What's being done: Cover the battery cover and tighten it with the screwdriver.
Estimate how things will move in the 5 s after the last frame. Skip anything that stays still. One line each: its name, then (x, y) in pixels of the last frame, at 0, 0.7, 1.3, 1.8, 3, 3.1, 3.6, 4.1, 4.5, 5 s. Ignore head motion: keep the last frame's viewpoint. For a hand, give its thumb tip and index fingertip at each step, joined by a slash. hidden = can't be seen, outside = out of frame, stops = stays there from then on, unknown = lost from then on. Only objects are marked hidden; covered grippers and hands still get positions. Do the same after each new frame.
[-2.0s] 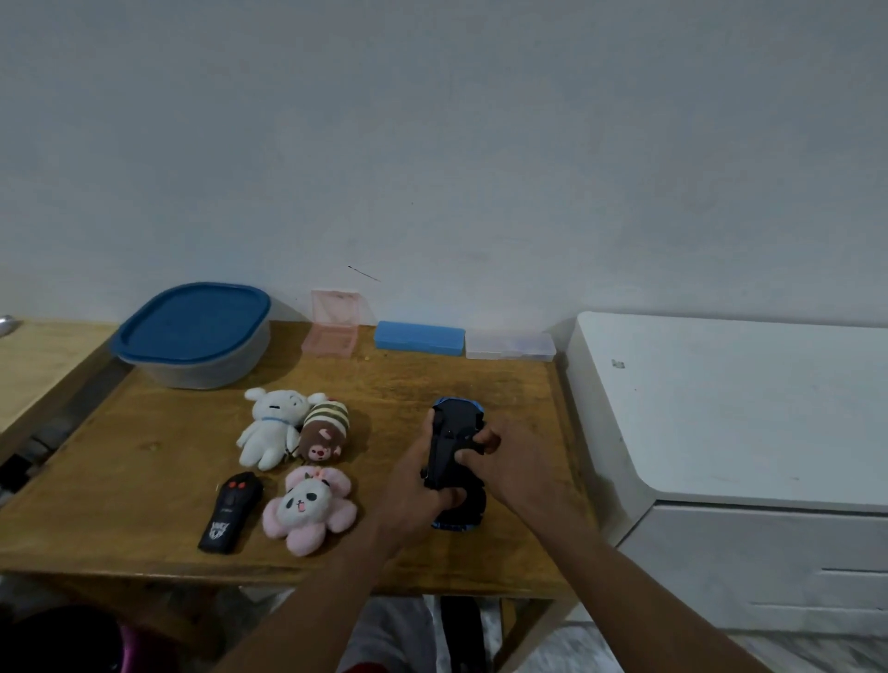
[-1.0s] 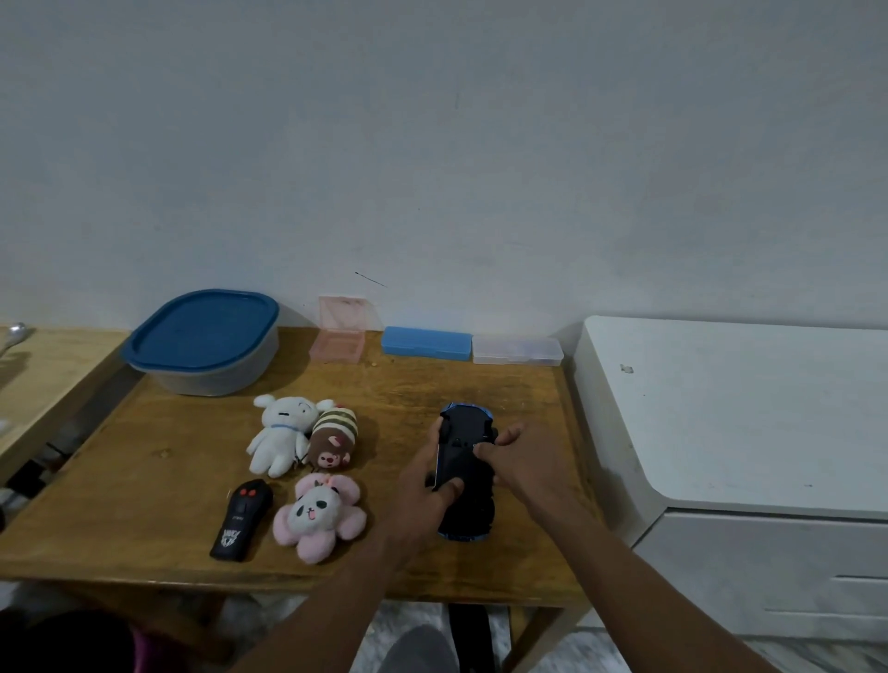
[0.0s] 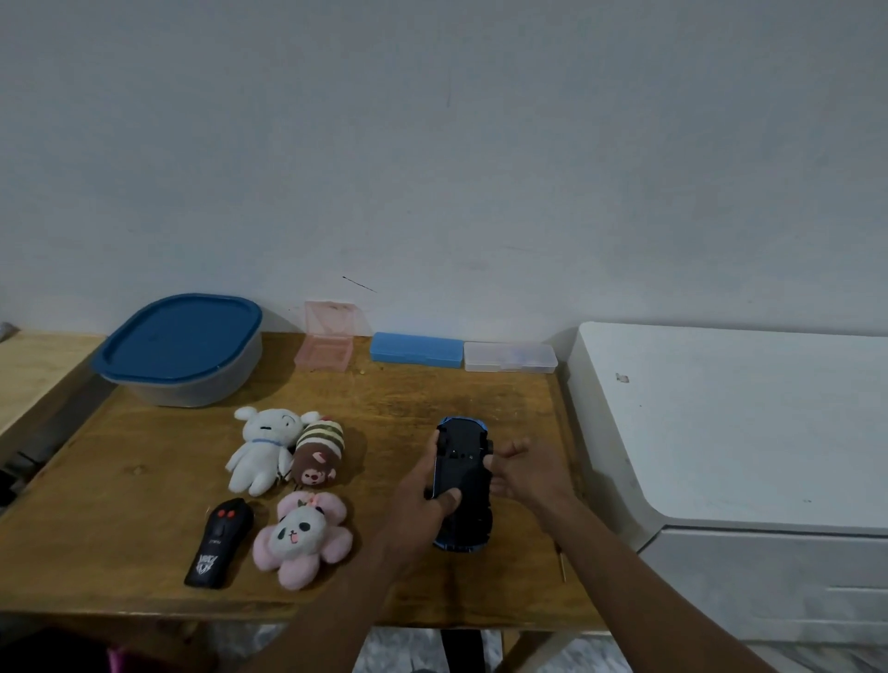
blue toy car: (462, 483) (491, 512) (476, 493) (473, 482) (455, 459) (457, 460) (468, 468) (486, 467) (494, 467) (495, 470)
small screwdriver: (561, 563) (561, 525) (532, 467) (514, 424) (483, 412) (486, 413) (482, 411) (517, 413) (527, 414) (527, 416)
left hand: (455, 495)/(437, 429) (487, 528)/(468, 453) (472, 509)/(451, 439) (471, 494)/(447, 428) (452, 471)/(427, 406) (454, 472)/(429, 405) (464, 477)/(439, 411) (482, 476)/(457, 406) (492, 476)/(466, 404) (492, 479)/(466, 406)
right hand: (484, 459)/(494, 459) (569, 529)/(563, 535) (522, 460)/(528, 444) (514, 411)/(527, 397) (491, 399)/(504, 401) (493, 400)/(505, 404) (479, 405)/(477, 404) (506, 400)/(520, 409) (517, 405)/(530, 409) (516, 405)/(532, 411)

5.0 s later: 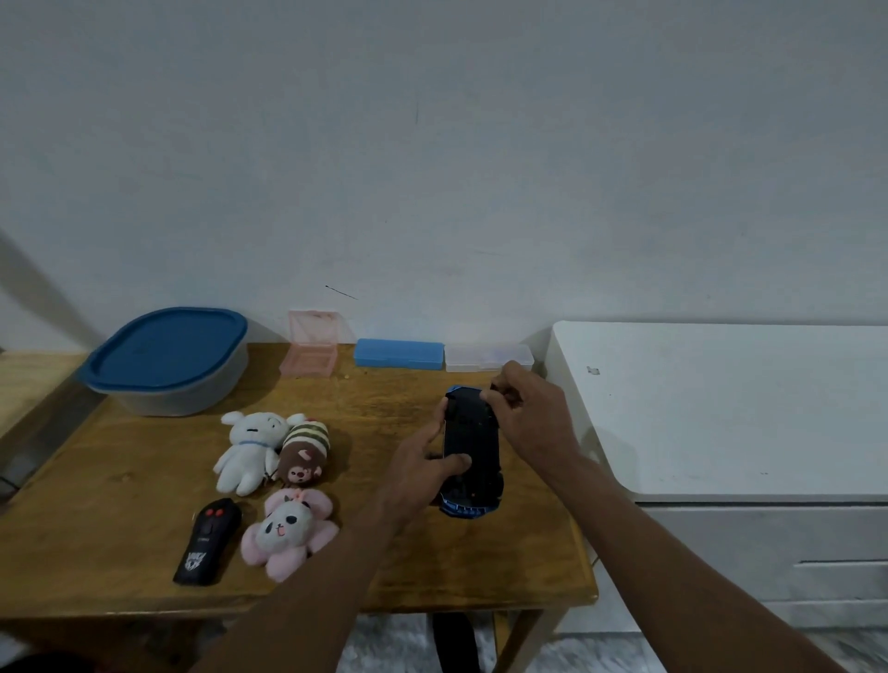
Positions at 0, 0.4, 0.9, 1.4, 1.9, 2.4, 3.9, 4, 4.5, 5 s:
blue toy car: (470, 452) (463, 442) (470, 444) (464, 449) (466, 452) (475, 467) (434, 496) (435, 499) (414, 495) (415, 490)
small screwdriver: (491, 391) (491, 387) (488, 383) (485, 386) (486, 389) (500, 399) (517, 491) (514, 487) (504, 483) (499, 476)
left hand: (468, 460)/(443, 395) (460, 451)/(435, 387) (465, 449)/(442, 389) (459, 455)/(436, 394) (458, 457)/(436, 397) (469, 474)/(448, 409) (458, 495)/(441, 478) (460, 497)/(434, 485) (446, 511)/(384, 490) (435, 479)/(379, 469)
right hand: (486, 389)/(500, 393) (486, 388)/(501, 390) (485, 378)/(495, 388) (483, 387)/(492, 390) (480, 389)/(495, 392) (489, 400)/(505, 398) (508, 471)/(519, 469) (508, 468)/(517, 466) (495, 469)/(505, 467) (491, 465)/(497, 463)

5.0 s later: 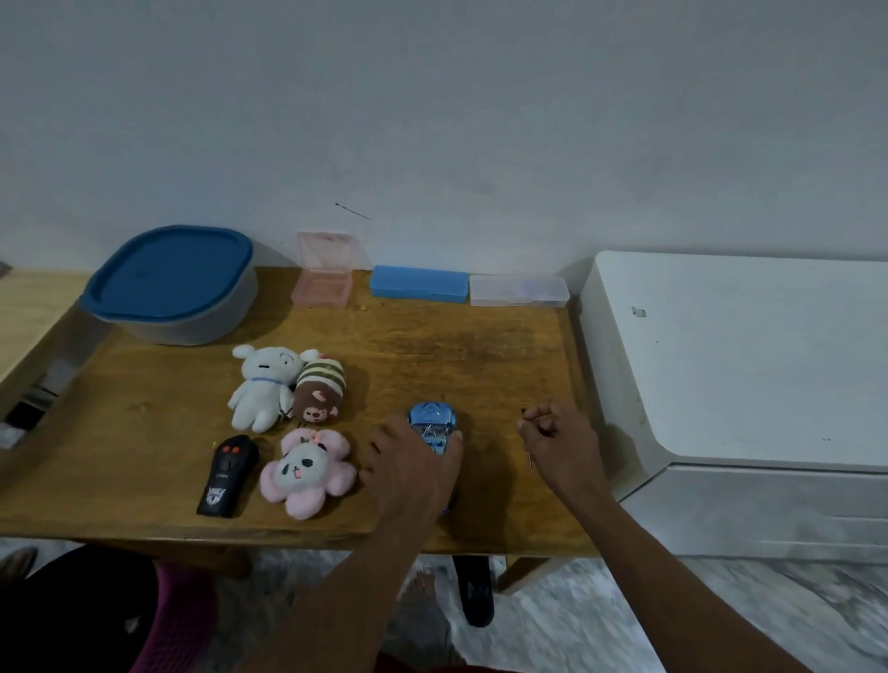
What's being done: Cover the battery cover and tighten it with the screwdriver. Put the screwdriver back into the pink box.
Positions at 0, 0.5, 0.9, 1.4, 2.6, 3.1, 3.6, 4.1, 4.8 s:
small screwdriver: (527, 434) (388, 331) (298, 265) (282, 258) (293, 265) stops
left hand: (457, 431)/(397, 417) (337, 336)/(318, 300) (279, 287)/(265, 271) (285, 287)/(285, 273) (303, 285)/(302, 280) (310, 290)/(301, 274) (308, 292)/(302, 281) (301, 279)/(301, 273) (298, 280)/(296, 265)
right hand: (519, 420)/(525, 419) (406, 336)/(404, 341) (328, 276)/(335, 283) (321, 274)/(321, 276) (316, 288)/(318, 283) (339, 256)/(343, 253) (341, 270)/(341, 262) (329, 287)/(335, 270) (329, 286)/(338, 271)

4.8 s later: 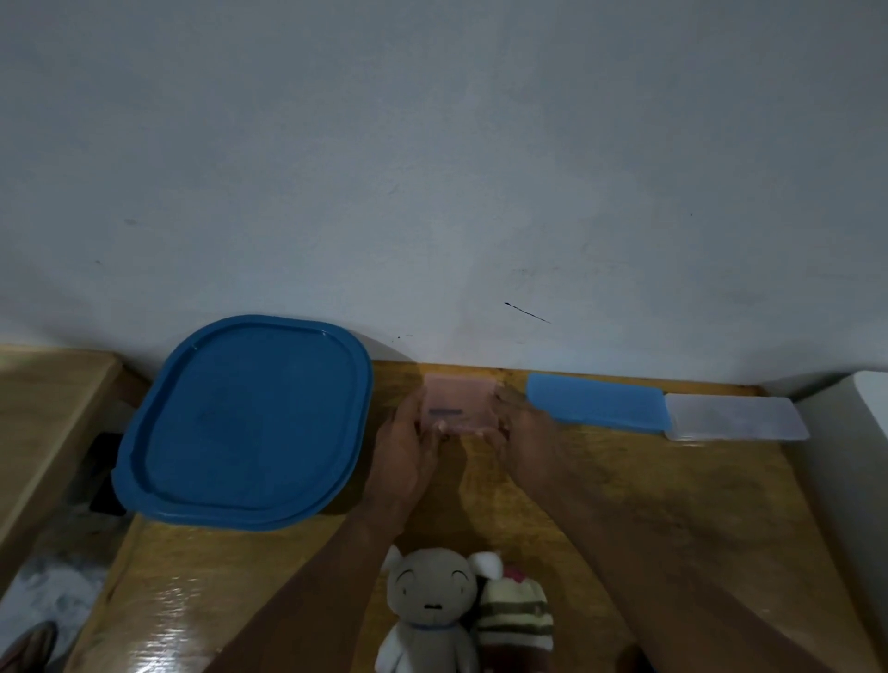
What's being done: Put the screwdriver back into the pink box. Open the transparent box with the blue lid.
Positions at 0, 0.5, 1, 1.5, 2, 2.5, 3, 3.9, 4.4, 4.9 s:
blue lid: (244, 420) (244, 420) (244, 420) (244, 420) (244, 420) (248, 428) (248, 426) (215, 439) (154, 550) outside
left hand: (438, 419)/(428, 387) (433, 423)/(427, 389) (425, 466)/(427, 434) (296, 609)/(286, 539) (183, 471)/(170, 415) (150, 414)/(138, 394) (151, 392)/(143, 405) (98, 412)/(94, 369) (4, 522)/(5, 466) outside
right hand: (482, 426)/(485, 394) (479, 427)/(483, 392) (488, 450)/(492, 418) (404, 595)/(416, 543) (340, 474)/(346, 488) (338, 419)/(355, 417) (356, 409)/(353, 427) (335, 424)/(343, 398) (291, 535)/(328, 479) outside

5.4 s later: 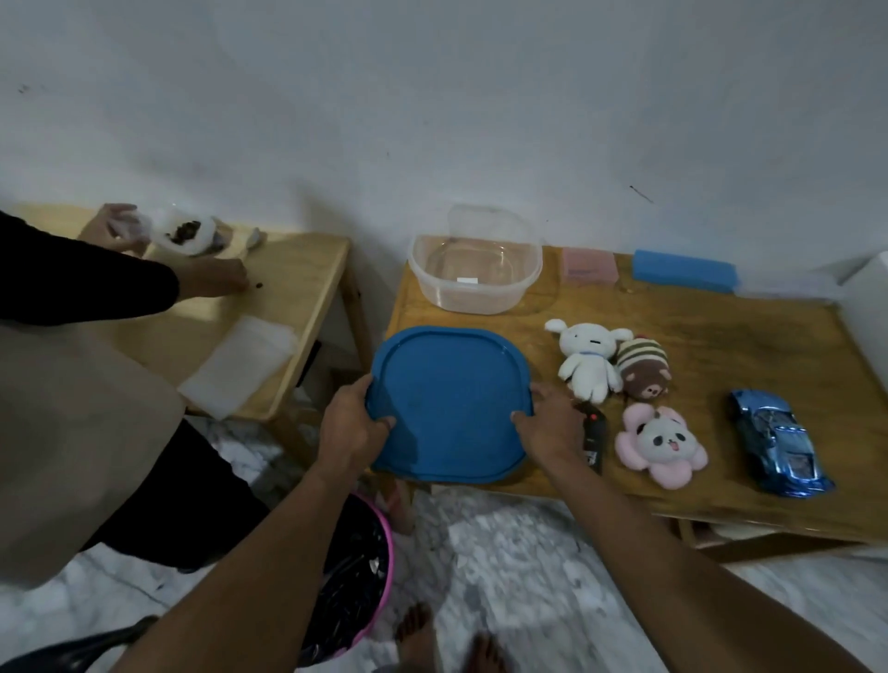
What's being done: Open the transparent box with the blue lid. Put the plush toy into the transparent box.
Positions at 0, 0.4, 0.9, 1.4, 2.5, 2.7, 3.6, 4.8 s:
white plush dog: (590, 358) (590, 358) (590, 358) (590, 358) (590, 358) (590, 358) (598, 355) (560, 279)
brown striped plush: (642, 368) (642, 368) (642, 368) (642, 368) (642, 368) (642, 368) (636, 366) (621, 275)
left hand: (393, 418)/(381, 378) (385, 421)/(372, 381) (385, 423)/(367, 378) (400, 410)/(377, 375) (645, 407)/(635, 371) (643, 387)/(632, 354) (613, 345)/(599, 321) (570, 275)/(557, 240)
right hand: (514, 408)/(531, 384) (500, 410)/(515, 390) (496, 417)/(515, 394) (507, 412)/(526, 393) (714, 413)/(699, 413) (695, 387)/(686, 378) (638, 347)/(643, 328) (606, 281)/(614, 248)

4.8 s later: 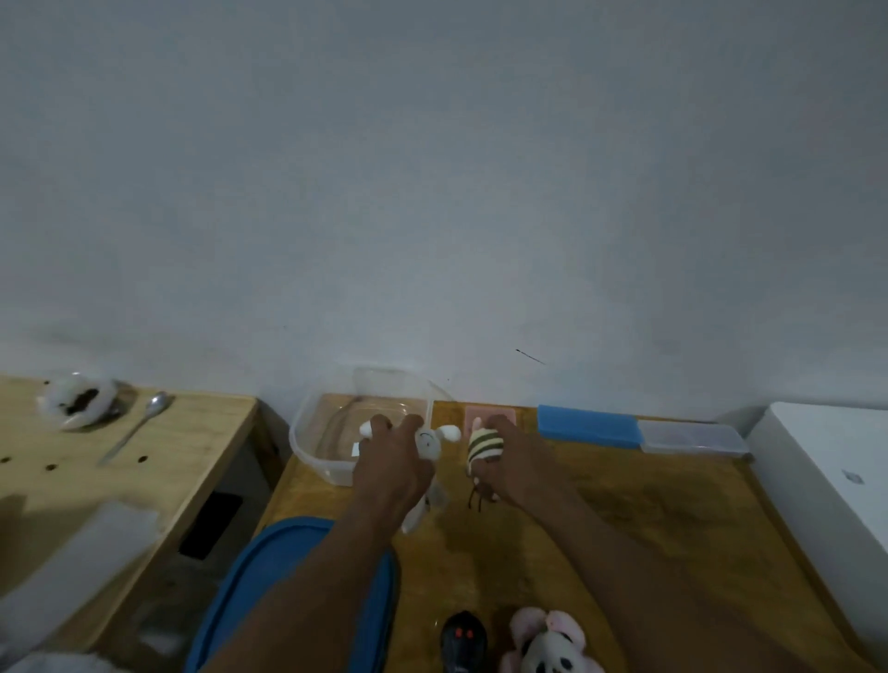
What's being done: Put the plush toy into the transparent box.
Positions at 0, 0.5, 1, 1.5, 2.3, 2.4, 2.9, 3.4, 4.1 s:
white plush dog: (422, 461) (282, 441) (279, 436) (340, 396) (367, 408) (366, 407) (354, 417) stops
brown striped plush: (486, 454) (351, 436) (347, 437) (379, 398) (390, 406) (390, 405) (399, 411) stops
pink flower plush: (551, 648) (551, 648) (551, 648) (551, 648) (551, 648) (551, 648) (551, 648) (551, 648) (535, 659)
left hand: (429, 458)/(419, 418) (286, 447)/(288, 405) (285, 440)/(286, 399) (344, 392)/(340, 368) (368, 400)/(367, 383) (367, 400)/(366, 382) (344, 401)/(344, 371) (396, 595)/(396, 545) outside/(481, 619)
right hand: (466, 463)/(478, 425) (328, 451)/(352, 403) (326, 445)/(347, 404) (363, 399)/(379, 372) (383, 401)/(390, 382) (381, 402)/(390, 381) (387, 405)/(398, 385) (456, 603)/(477, 562) outside/(530, 624)

